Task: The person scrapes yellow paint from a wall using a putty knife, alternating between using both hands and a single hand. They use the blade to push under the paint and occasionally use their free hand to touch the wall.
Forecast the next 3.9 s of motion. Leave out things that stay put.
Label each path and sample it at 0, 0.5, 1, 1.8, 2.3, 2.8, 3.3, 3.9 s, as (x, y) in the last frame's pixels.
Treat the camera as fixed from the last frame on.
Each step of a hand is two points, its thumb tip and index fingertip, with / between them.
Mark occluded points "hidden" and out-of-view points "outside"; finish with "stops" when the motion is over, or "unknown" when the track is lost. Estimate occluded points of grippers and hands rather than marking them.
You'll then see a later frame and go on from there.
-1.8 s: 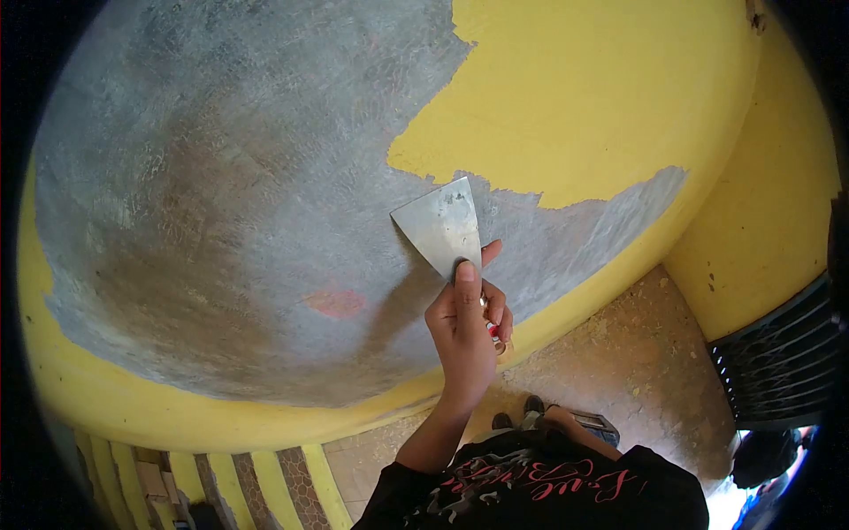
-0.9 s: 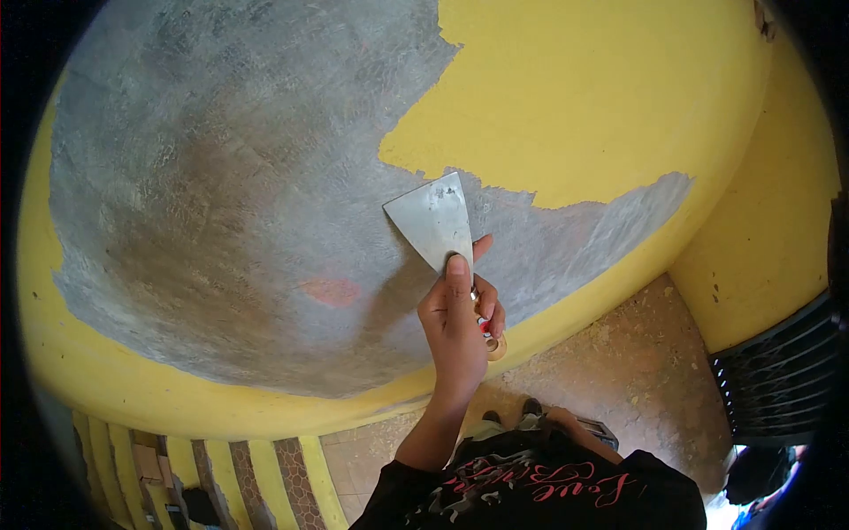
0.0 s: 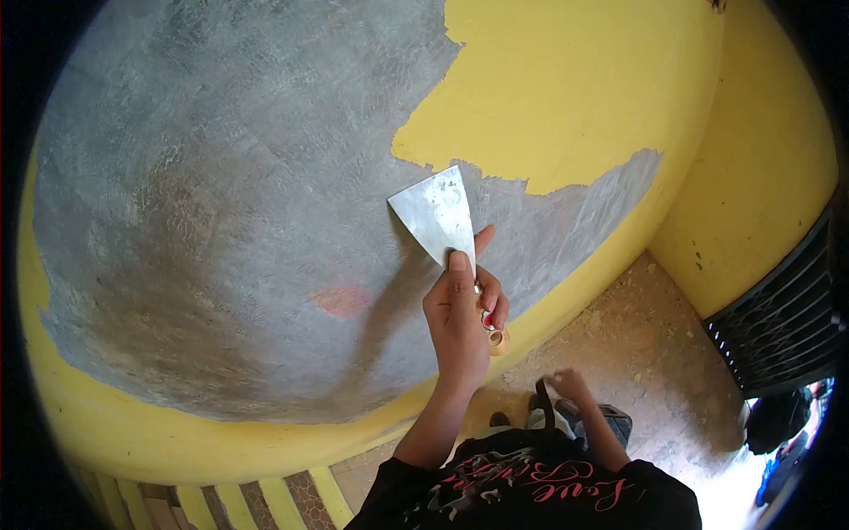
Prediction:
metal putty knife with wooden handle: (452, 248) (451, 270) (453, 272) (449, 266) (457, 263) (465, 263) (474, 279) (448, 303)
left hand: (458, 255)/(489, 237) (455, 283)/(478, 251) (455, 284)/(490, 268) (454, 272)/(484, 251) (463, 266)/(484, 249) (473, 268)/(498, 251) (473, 288)/(508, 277) (445, 326)/(460, 342)
right hand: (545, 385)/(549, 378) (491, 336)/(481, 328) (494, 343)/(479, 341) (536, 419)/(544, 415) (547, 415)/(551, 412) (550, 413)/(551, 413) (546, 379)/(552, 366) (444, 364)/(477, 298)

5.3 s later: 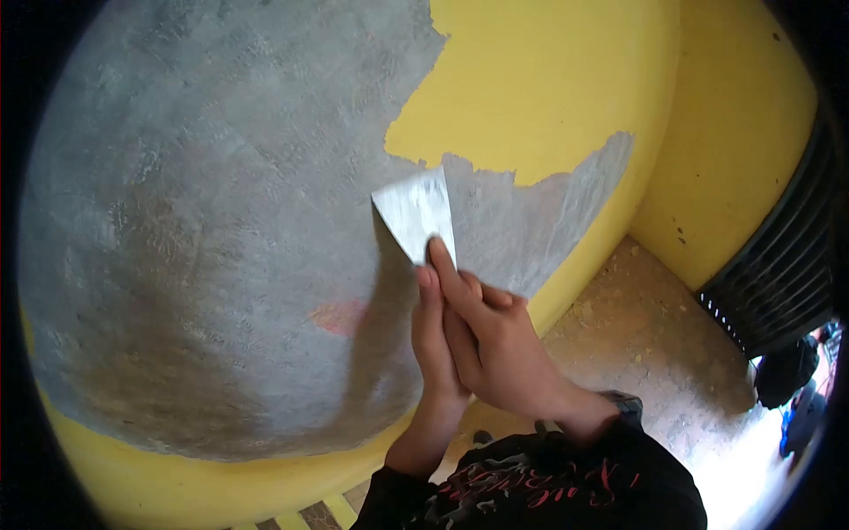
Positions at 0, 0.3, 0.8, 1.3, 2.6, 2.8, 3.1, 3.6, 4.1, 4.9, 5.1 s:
metal putty knife with wooden handle: (432, 256) (426, 246) (419, 245) (415, 246) (398, 289) (400, 253) (405, 279) (404, 264) (415, 258) (395, 271) (383, 296)
left hand: (413, 277)/(473, 295) (406, 259)/(461, 279) (405, 267)/(458, 266) (405, 287)/(457, 279) (368, 306)/(441, 290) (376, 279)/(444, 260) (378, 296)/(440, 266) (383, 281)/(441, 240) (395, 267)/(455, 232) (422, 425)/(419, 357) (414, 440)/(436, 398)
right hand: (449, 319)/(440, 242) (438, 314)/(435, 234) (431, 318)/(430, 233) (427, 319)/(421, 238) (426, 343)/(413, 269) (428, 334)/(418, 257) (425, 353)/(417, 274) (416, 340)/(414, 257) (442, 323)/(429, 246) (400, 349)/(418, 235) (395, 365)/(405, 253)

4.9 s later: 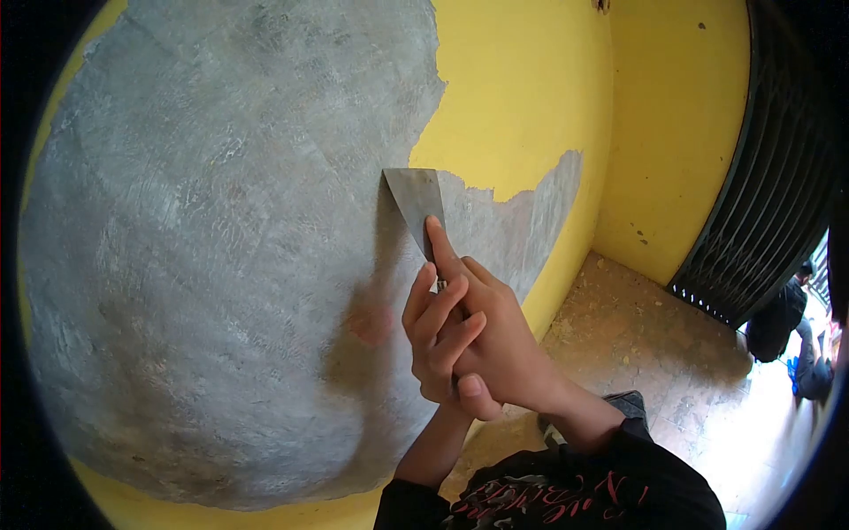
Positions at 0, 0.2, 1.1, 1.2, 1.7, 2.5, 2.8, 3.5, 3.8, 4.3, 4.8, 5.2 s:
metal putty knife with wooden handle: (430, 248) (422, 269) (429, 243) (419, 252) (409, 266) (413, 279) (415, 257) (466, 281) (501, 299) (526, 302) (499, 263) (498, 262)
left hand: (471, 380)/(461, 311) (464, 400)/(480, 347) (477, 348)/(485, 300) (477, 358)/(485, 313) (458, 362)/(477, 324) (476, 355)/(485, 335) (465, 342)/(482, 318) (502, 364)/(494, 348) (476, 356)/(476, 335) (532, 289)/(534, 286) (507, 257)/(529, 265) (506, 246)/(528, 263)
right hand: (436, 321)/(442, 222) (435, 334)/(436, 232) (428, 326)/(427, 296) (427, 327)/(431, 299) (419, 311)/(404, 251) (422, 335)/(422, 308) (418, 318)/(424, 303) (470, 326)/(476, 239) (506, 331)/(521, 277) (540, 325)/(537, 335) (521, 272)/(503, 282) (524, 264)/(506, 276)

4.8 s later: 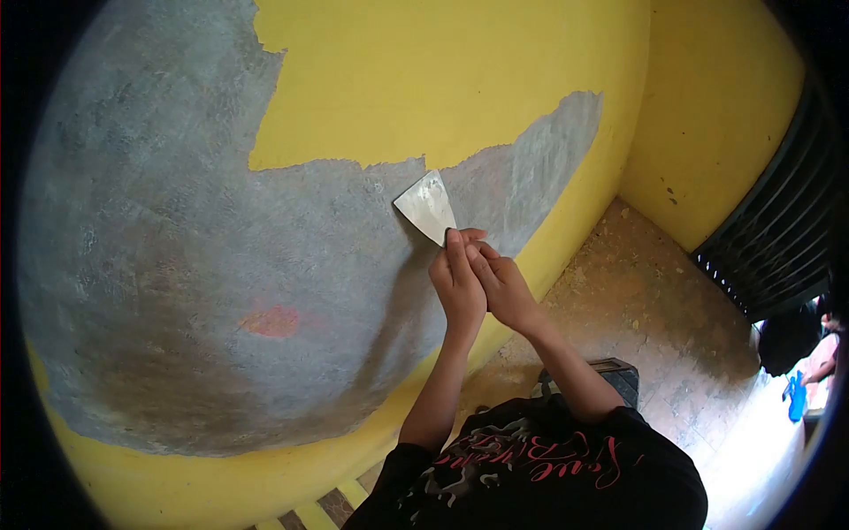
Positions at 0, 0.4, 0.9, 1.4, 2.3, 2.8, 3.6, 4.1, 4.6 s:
metal putty knife with wooden handle: (448, 238) (442, 241) (455, 247) (448, 244) (440, 238) (440, 245) (440, 238) (435, 231) (426, 228)
left hand: (454, 236)/(490, 243) (448, 226)/(483, 244) (453, 233)/(484, 235) (454, 230)/(479, 235) (446, 222)/(475, 233) (443, 228)/(472, 238) (446, 219)/(470, 229) (441, 216)/(466, 228) (431, 218)/(462, 229)
right hand: (474, 254)/(459, 258) (475, 247)/(461, 253) (482, 265)/(473, 291) (470, 250)/(451, 255) (465, 249)/(446, 264) (465, 248)/(445, 265) (467, 252)/(449, 273) (466, 250)/(446, 267) (455, 241)/(434, 264)

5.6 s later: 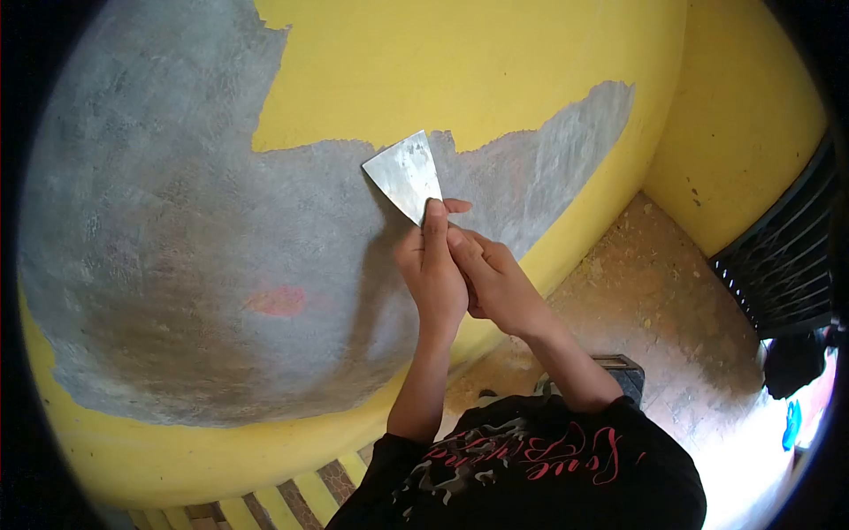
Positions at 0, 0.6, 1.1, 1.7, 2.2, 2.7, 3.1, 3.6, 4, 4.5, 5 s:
metal putty knife with wooden handle: (427, 216) (424, 234) (416, 236) (405, 222) (404, 228) (395, 216) (402, 234) (399, 236) (394, 226) (394, 224) (384, 212)
left hand: (433, 208)/(466, 222) (431, 218)/(457, 228) (419, 219)/(455, 233) (411, 206)/(446, 221) (409, 221)/(444, 233) (395, 207)/(437, 219) (404, 216)/(443, 221) (398, 216)/(436, 221) (398, 220)/(436, 222) (393, 211)/(434, 210) (383, 195)/(428, 194)
right hand: (458, 239)/(437, 263) (449, 241)/(432, 264) (444, 242)/(429, 270) (438, 250)/(423, 275) (437, 252)/(419, 278) (430, 243)/(417, 274) (435, 239)/(418, 270) (428, 241)/(411, 269) (428, 251)/(414, 278) (430, 248)/(432, 299) (423, 235)/(431, 290)

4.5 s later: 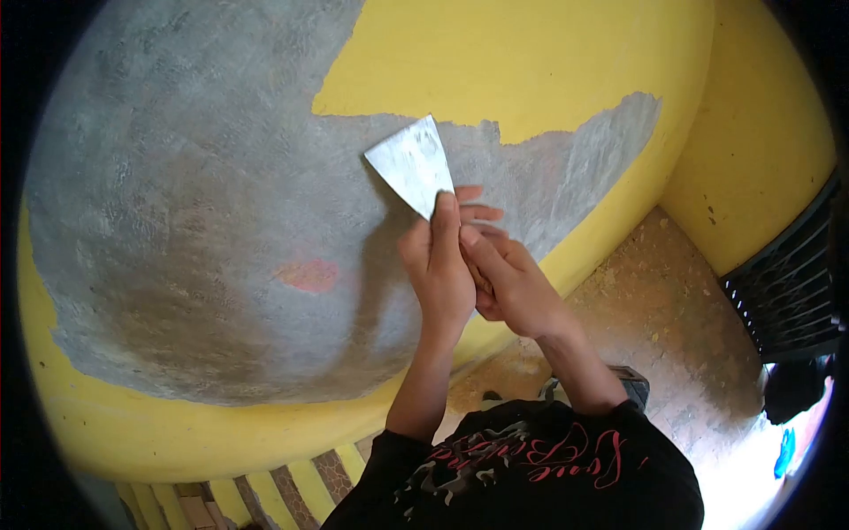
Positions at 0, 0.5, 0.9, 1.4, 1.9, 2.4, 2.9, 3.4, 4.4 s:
metal putty knife with wooden handle: (436, 208) (430, 194) (438, 214) (438, 214) (437, 214) (438, 216) (434, 215) (427, 210) (423, 193)
left hand: (440, 193)/(477, 198) (433, 176)/(473, 181) (443, 194)/(477, 197) (442, 193)/(477, 198) (441, 192)/(475, 197) (439, 195)/(476, 200) (440, 197)/(474, 203) (433, 193)/(466, 198) (424, 181)/(466, 187)
right hand: (469, 235)/(467, 286) (466, 220)/(468, 276) (472, 224)/(474, 275) (472, 219)/(479, 273) (471, 222)/(477, 275) (471, 224)/(476, 275) (471, 226)/(477, 280) (465, 225)/(469, 279) (464, 217)/(464, 271)

